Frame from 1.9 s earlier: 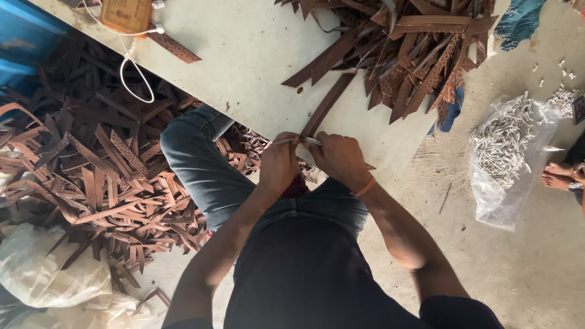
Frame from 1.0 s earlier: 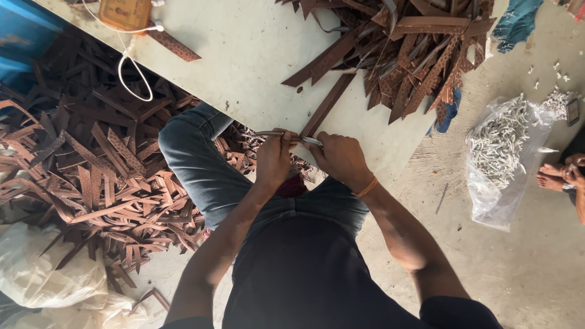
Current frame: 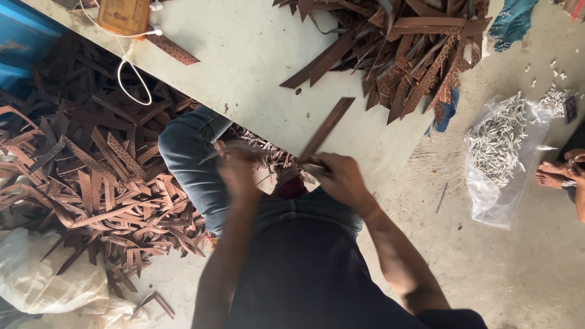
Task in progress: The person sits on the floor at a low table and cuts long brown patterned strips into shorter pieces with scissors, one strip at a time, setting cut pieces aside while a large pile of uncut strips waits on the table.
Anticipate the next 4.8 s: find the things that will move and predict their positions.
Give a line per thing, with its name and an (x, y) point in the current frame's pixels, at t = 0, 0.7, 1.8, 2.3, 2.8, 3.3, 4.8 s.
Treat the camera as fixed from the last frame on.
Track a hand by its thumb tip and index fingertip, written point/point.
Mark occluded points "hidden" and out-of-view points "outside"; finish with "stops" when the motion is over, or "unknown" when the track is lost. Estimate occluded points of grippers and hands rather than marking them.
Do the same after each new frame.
small metal scissors: (314, 166) hidden (397, 149) (330, 137) (336, 132) (329, 147) (313, 142)
brown V-shaped patterned strip: (317, 141) (100, 174) stops
brown V-shaped patterned strip: hidden hidden (340, 128) (309, 117) (311, 115) (316, 116) (312, 117)
left hand: (234, 149)/(246, 145) (277, 158)/(276, 157) (330, 162)/(328, 162) (305, 148)/(297, 149) (302, 140)/(299, 132) (310, 144)/(307, 129) (302, 137)/(300, 133)
right hand: (306, 167)/(307, 160) (351, 107)/(356, 93) (377, 139)/(373, 130) (327, 133)/(325, 118) (331, 131)/(334, 121) (313, 150)/(311, 146) (314, 146)/(325, 147)

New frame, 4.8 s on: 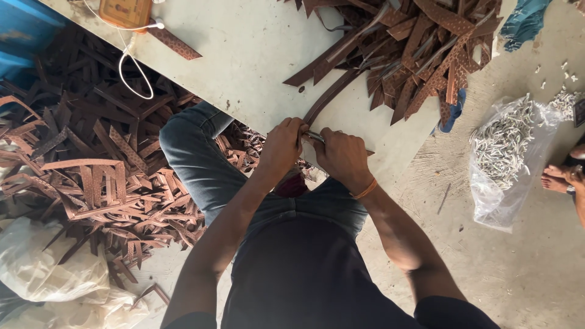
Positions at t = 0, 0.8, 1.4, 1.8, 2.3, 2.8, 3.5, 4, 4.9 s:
left hand: (303, 131)/(301, 127) (302, 142)/(305, 129) (298, 125)/(301, 124) (299, 125)/(300, 123) (295, 128)/(296, 124) (293, 128)/(298, 126) (300, 135)/(298, 130) (289, 124)/(291, 127) (286, 127)/(293, 127)

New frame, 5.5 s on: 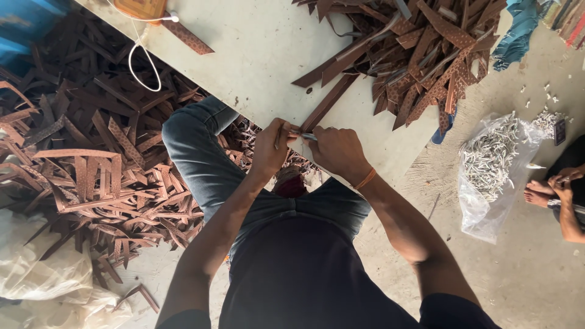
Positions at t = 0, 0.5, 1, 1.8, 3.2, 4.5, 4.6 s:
small metal scissors: (308, 136) hidden hidden (483, 91) (352, 144) (330, 148) (330, 146)
brown V-shaped patterned strip: (314, 119) (312, 121) (294, 138) (107, 160) stops
brown V-shaped patterned strip: (460, 39) (460, 39) (460, 39) (473, 45) (315, 126) (333, 123) (334, 122)
left hand: (287, 123)/(291, 129) (276, 125)/(284, 134) (233, 150)/(243, 153) (279, 158)/(279, 160) (309, 146)/(306, 139) (316, 137)/(313, 135) (314, 142)/(314, 134)
right hand: (307, 141)/(319, 140) (312, 146)/(325, 133) (287, 176)/(290, 159) (467, 79)/(475, 76) (336, 143)/(341, 138) (326, 150)/(338, 153) (327, 150)/(339, 152)

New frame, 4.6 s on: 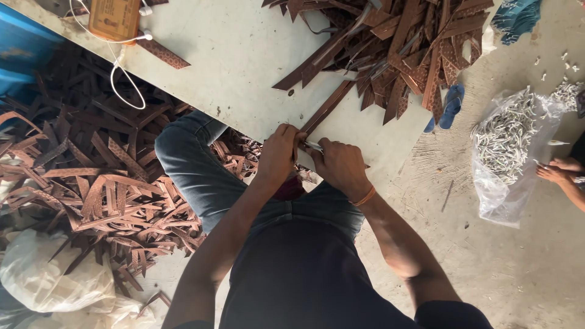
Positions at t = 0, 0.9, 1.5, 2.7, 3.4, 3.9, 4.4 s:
small metal scissors: (314, 146) (311, 145) (310, 145) (308, 142) (304, 136) (304, 136) (302, 140)
left hand: (299, 144)/(298, 135) (296, 137)/(296, 136) (290, 133)/(293, 134) (284, 128)/(284, 133) (287, 134)/(285, 135) (282, 138)/(286, 133) (279, 129)/(284, 132)
right hand: (312, 150)/(325, 152) (309, 148)/(322, 151) (306, 150)/(321, 151) (303, 145)/(317, 146) (299, 142)/(318, 144) (298, 140)/(314, 142) (301, 147)/(314, 148)

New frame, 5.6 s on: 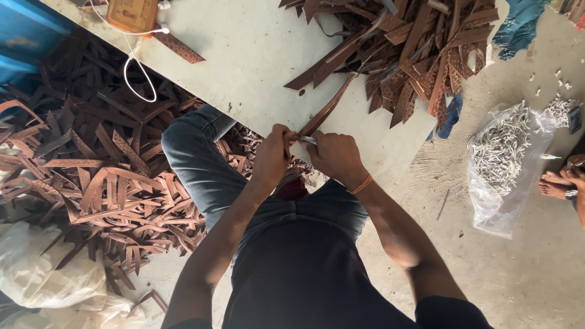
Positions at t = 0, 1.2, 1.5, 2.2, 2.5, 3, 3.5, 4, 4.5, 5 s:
small metal scissors: (308, 140) (306, 139) (304, 138) (332, 165) (240, 198) (405, 85) (390, 162) (343, 135) (338, 157) (345, 147)
brown V-shaped patterned strip: (314, 123) (313, 124) (314, 122) (329, 147) (228, 176) (103, 170) stops
brown V-shaped patterned strip: hidden hidden hidden hidden hidden hidden (376, 156) (312, 135) (298, 129) (310, 129)
left hand: (290, 135)/(286, 133) (281, 130)/(283, 131) (283, 134)/(283, 133) (202, 141)/(211, 143) (260, 157)/(259, 150) (279, 165)/(276, 165) (285, 169)/(282, 154) (309, 151)/(312, 162) (295, 153)/(305, 154) (318, 154)/(314, 150)
right hand: (305, 144)/(319, 146) (302, 144)/(313, 141) (304, 144)/(315, 143) (318, 170)/(323, 163) (242, 209)/(236, 184) (403, 81)/(423, 62) (394, 155)/(381, 132) (334, 134)/(334, 122) (328, 157)/(331, 144) (339, 145)/(340, 137)

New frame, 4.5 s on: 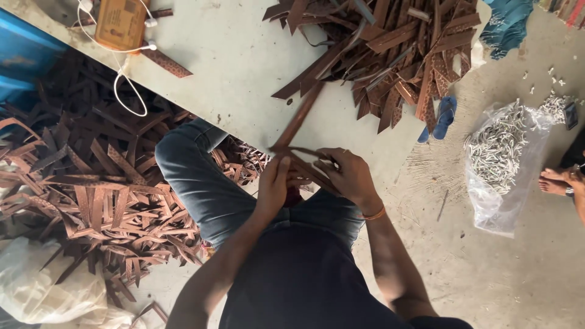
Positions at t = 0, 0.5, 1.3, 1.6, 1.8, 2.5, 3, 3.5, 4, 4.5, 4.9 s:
small metal scissors: (329, 163) (336, 152) (311, 163) (325, 155) (324, 155) (318, 154) (309, 149) (308, 150) (307, 151) stops
brown V-shaped patterned strip: (289, 135) (300, 135) (303, 130) stops
left hand: (287, 159)/(298, 160) (310, 160)/(306, 156) (297, 164)/(297, 144) (295, 147)/(294, 142) (294, 146)/(294, 142) (291, 144)/(292, 143) (292, 145)/(292, 143) (292, 145)/(292, 143) (289, 148)/(289, 145) (286, 146)/(285, 146) (281, 144)/(284, 144)
right hand: (319, 163)/(322, 149) (330, 151)/(331, 142) (298, 167)/(296, 158) (313, 157)/(321, 148) (313, 157)/(323, 147) (310, 161)/(325, 151) (307, 155)/(322, 150) (305, 156)/(320, 153) (305, 159)/(319, 152) (299, 158)/(315, 152) (299, 157)/(314, 153)

